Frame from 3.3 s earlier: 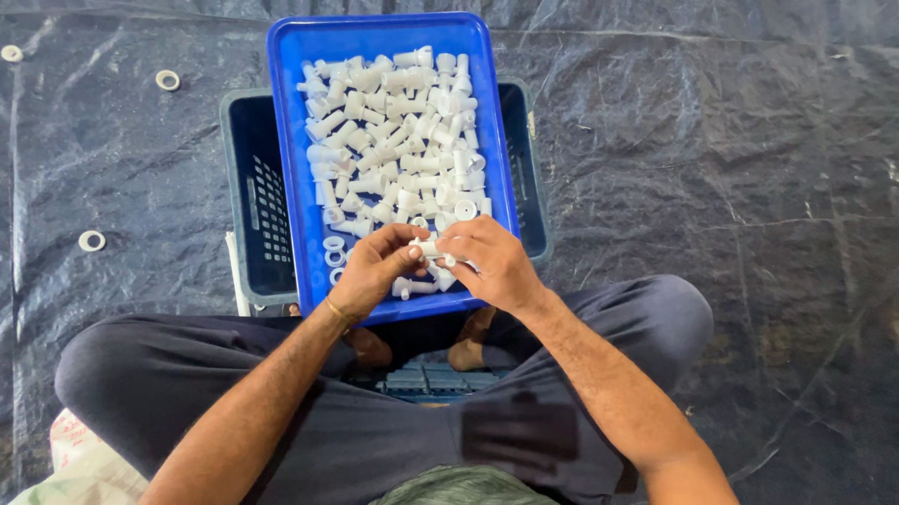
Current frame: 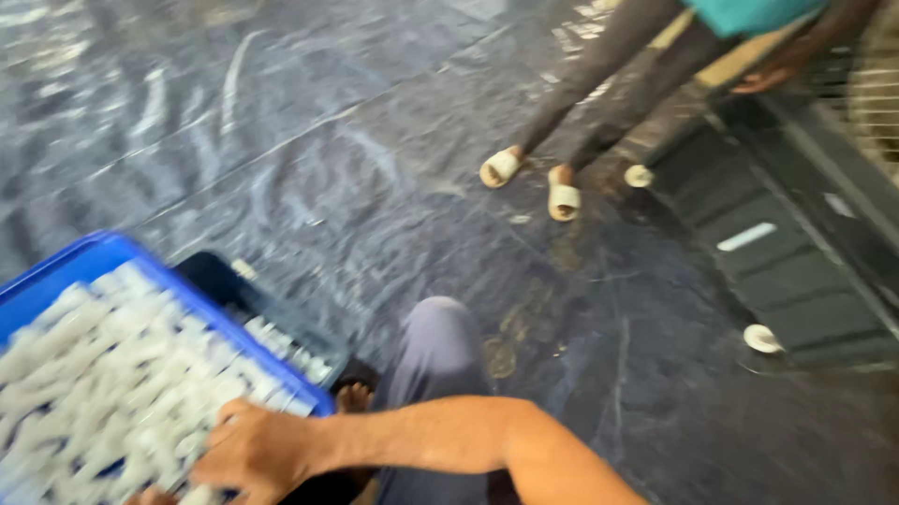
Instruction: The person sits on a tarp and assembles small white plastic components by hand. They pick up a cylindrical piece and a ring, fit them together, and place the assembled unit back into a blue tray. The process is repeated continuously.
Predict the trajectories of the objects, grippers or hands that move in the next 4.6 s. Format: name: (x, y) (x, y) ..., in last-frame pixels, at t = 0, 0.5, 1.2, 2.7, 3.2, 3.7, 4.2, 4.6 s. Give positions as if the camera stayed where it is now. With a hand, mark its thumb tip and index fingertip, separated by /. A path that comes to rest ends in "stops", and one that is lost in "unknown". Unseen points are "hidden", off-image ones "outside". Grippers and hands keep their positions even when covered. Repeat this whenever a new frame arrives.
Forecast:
white plastic tap body: hidden hidden hidden hidden hidden hidden (218, 449) (199, 439)
white plastic ring: hidden hidden hidden hidden hidden (182, 482) (172, 457) (173, 467)
left hand: (174, 480)/(178, 475) (161, 481)/(184, 492) (162, 479)/(187, 494) (206, 485)/(200, 479) outside (211, 482)/(194, 489) (165, 468)/(167, 447) (170, 468)/(187, 441)
right hand: (214, 503)/(214, 484) outside/(202, 481) outside/(192, 479) (233, 404)/(218, 379) (204, 439)/(194, 406) (214, 415)/(213, 403) (231, 456)/(216, 436) (205, 452)/(185, 428)

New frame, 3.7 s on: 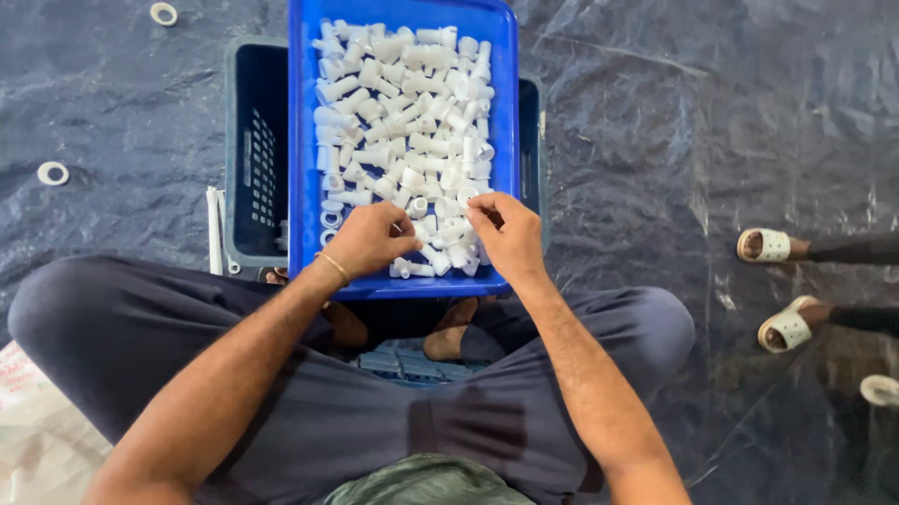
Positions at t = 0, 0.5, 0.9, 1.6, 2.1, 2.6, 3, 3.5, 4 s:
white plastic tap body: hidden (439, 233) (451, 217) (444, 218) (442, 214) (436, 224) (432, 228) (425, 234) (419, 231)
white plastic ring: (400, 227) (415, 208) (424, 217) (418, 212) (418, 209) (417, 217) hidden hidden hidden
left hand: (413, 245)/(400, 238) (410, 210)/(415, 198) (418, 214)/(432, 208) (417, 220)/(425, 201) (417, 225)/(421, 203) (414, 207)/(425, 208) (412, 200)/(419, 228) (403, 196)/(415, 225) (390, 227)/(396, 215)
right hand: (467, 212)/(471, 204) (440, 245)/(447, 224) (453, 230)/(463, 203) (445, 235)/(459, 209) (452, 225)/(460, 214) (447, 247)/(448, 226) (449, 248)/(439, 234) (439, 255)/(430, 240) (424, 245)/(435, 227)

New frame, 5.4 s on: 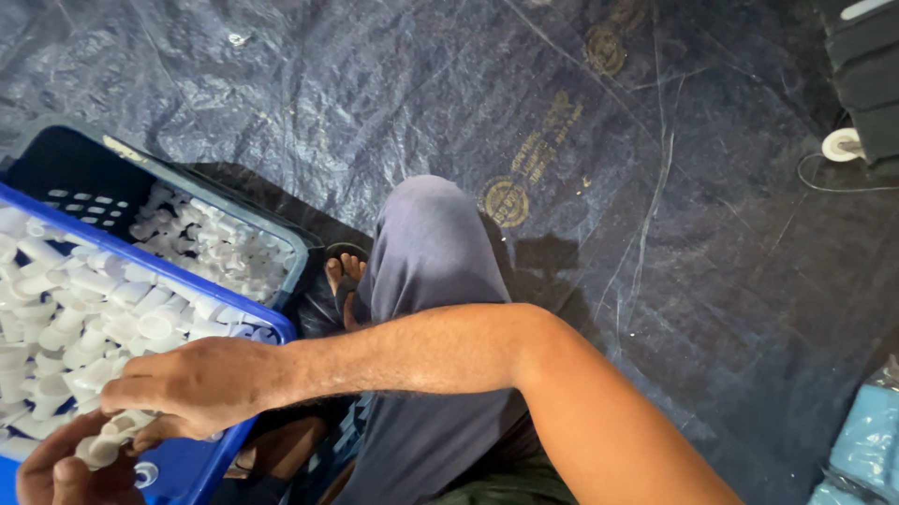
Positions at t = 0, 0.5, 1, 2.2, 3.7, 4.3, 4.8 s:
white plastic tap body: (118, 432) (135, 440) (146, 436) (172, 441) (141, 436) (139, 431) (147, 405)
white plastic ring: (95, 452) hidden hidden (161, 464) hidden hidden hidden
left hand: (67, 462)/(103, 433) (82, 452)/(125, 440) (100, 448)/(139, 444) (191, 427)/(163, 403) (85, 422)/(163, 415) (84, 427)/(146, 411) (118, 407)/(143, 405)
right hand: (146, 454)/(107, 413) (153, 466)/(120, 436) (148, 472)/(141, 424) (177, 452)/(155, 474) (170, 441)/(116, 479) (151, 444)/(114, 435) (156, 424)/(129, 381)

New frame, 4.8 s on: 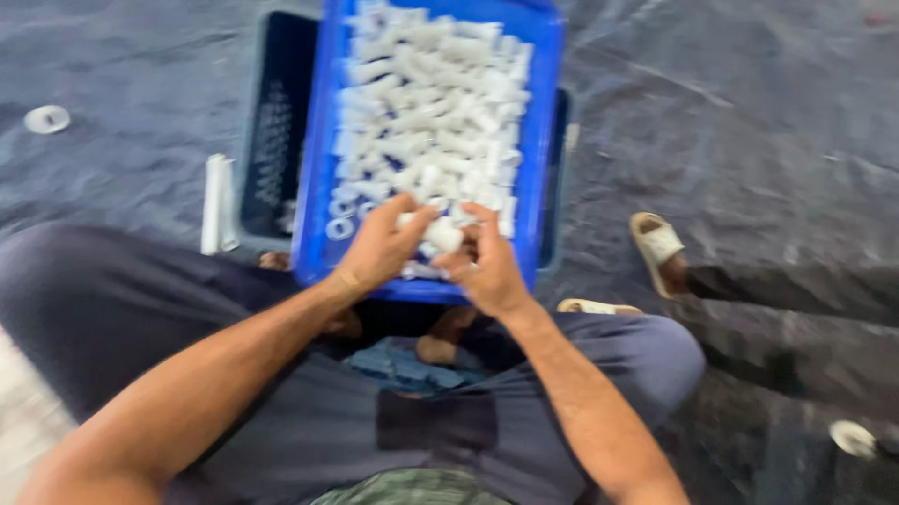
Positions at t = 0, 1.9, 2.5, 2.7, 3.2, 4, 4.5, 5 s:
white plastic tap body: (441, 236) (463, 236) (447, 254) (442, 245) (431, 262) (446, 265) (400, 186) (435, 228)
left hand: (433, 217)/(424, 227) (433, 169)/(427, 184) (441, 211)/(442, 217) (428, 192)/(435, 214) (432, 218)/(420, 255) (450, 230)/(454, 221) (398, 147)/(412, 147) (427, 190)/(437, 214)
right hand: (447, 252)/(459, 219) (447, 255)/(451, 224) (460, 228)/(462, 267) (463, 240)/(470, 214) (446, 285)/(416, 274) (454, 233)/(439, 272) (443, 267)/(431, 273) (431, 334)/(425, 302)

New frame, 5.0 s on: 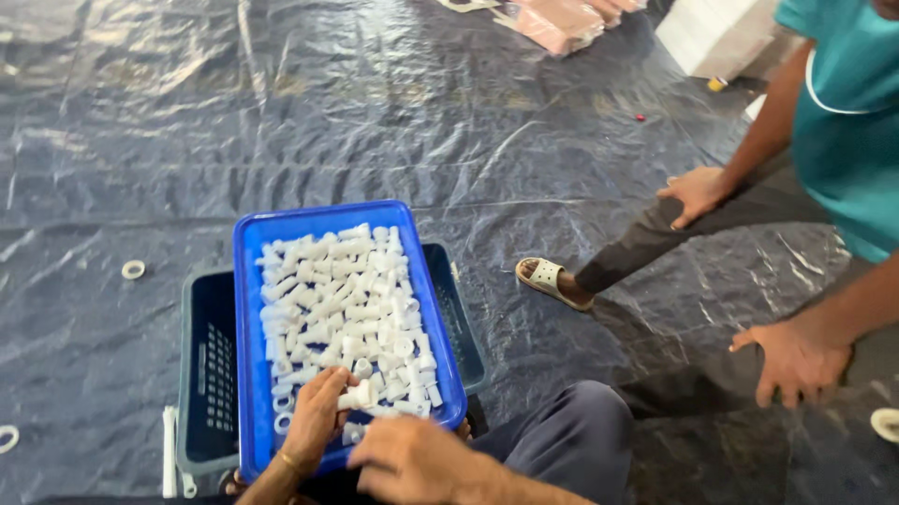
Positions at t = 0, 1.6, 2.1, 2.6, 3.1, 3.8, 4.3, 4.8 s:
white plastic tap body: (358, 397) hidden hidden (371, 439) (369, 434) (416, 371) hidden hidden
white plastic tap body: hidden hidden hidden hidden hidden hidden (353, 359) (390, 373)

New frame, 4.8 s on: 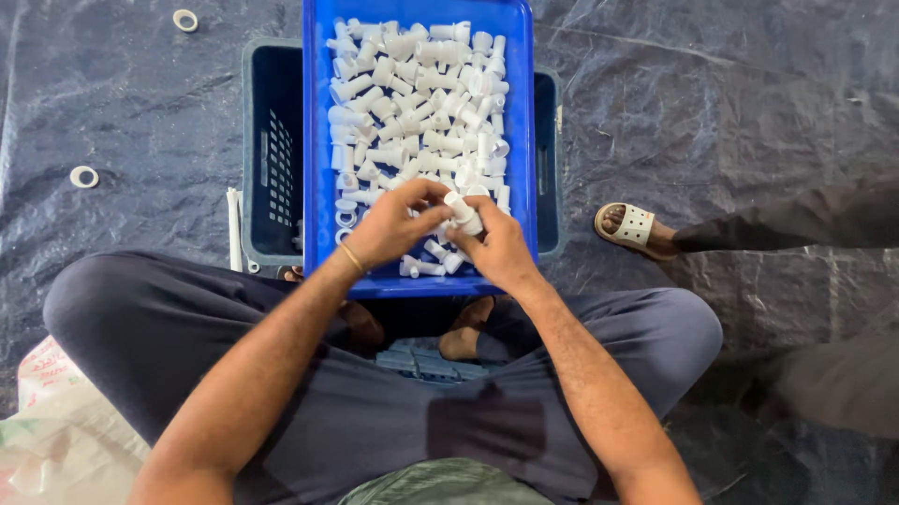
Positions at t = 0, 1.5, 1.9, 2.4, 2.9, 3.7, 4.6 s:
white plastic tap body: (462, 213) (462, 210) (455, 217) (449, 222) (456, 215) (443, 223) (434, 224)
left hand: (440, 210)/(437, 195) (436, 209)/(439, 189) (428, 196)/(431, 210) (425, 195)/(429, 212) (429, 208)/(436, 198) (429, 199)/(418, 207) (426, 189)/(438, 224)
right hand: (450, 232)/(462, 200) (462, 230)/(470, 202) (466, 230)/(463, 208) (460, 239)/(459, 214) (457, 230)/(459, 213) (442, 239)/(457, 207) (440, 237)/(436, 207)

